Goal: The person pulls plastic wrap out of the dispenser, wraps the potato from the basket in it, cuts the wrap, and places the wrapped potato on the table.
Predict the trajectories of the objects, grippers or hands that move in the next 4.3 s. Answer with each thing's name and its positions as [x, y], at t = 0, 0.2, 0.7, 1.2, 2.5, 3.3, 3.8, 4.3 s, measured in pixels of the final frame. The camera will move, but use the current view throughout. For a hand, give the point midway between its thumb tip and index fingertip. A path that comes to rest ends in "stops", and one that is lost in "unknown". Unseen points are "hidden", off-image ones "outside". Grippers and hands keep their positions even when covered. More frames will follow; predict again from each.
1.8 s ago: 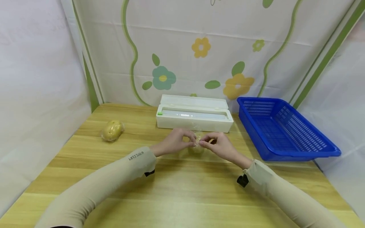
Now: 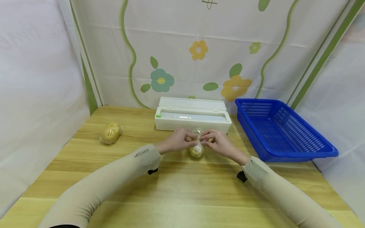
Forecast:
left hand: [198, 142] [198, 142] [199, 143] [198, 141] [194, 144] [194, 166] [194, 163] [193, 154]
right hand: [200, 142] [201, 143] [200, 143] [202, 142] [203, 152] [204, 155] [204, 155] [199, 159]

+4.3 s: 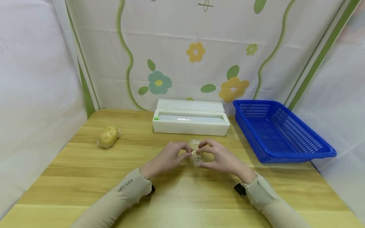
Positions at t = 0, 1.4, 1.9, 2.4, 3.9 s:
right hand: [198, 161] [198, 153] [198, 159] stops

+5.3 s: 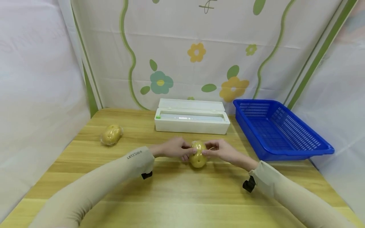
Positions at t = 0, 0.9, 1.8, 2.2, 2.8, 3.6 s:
right hand: [201, 151] [200, 153] [200, 153] [203, 152] [209, 147] unknown

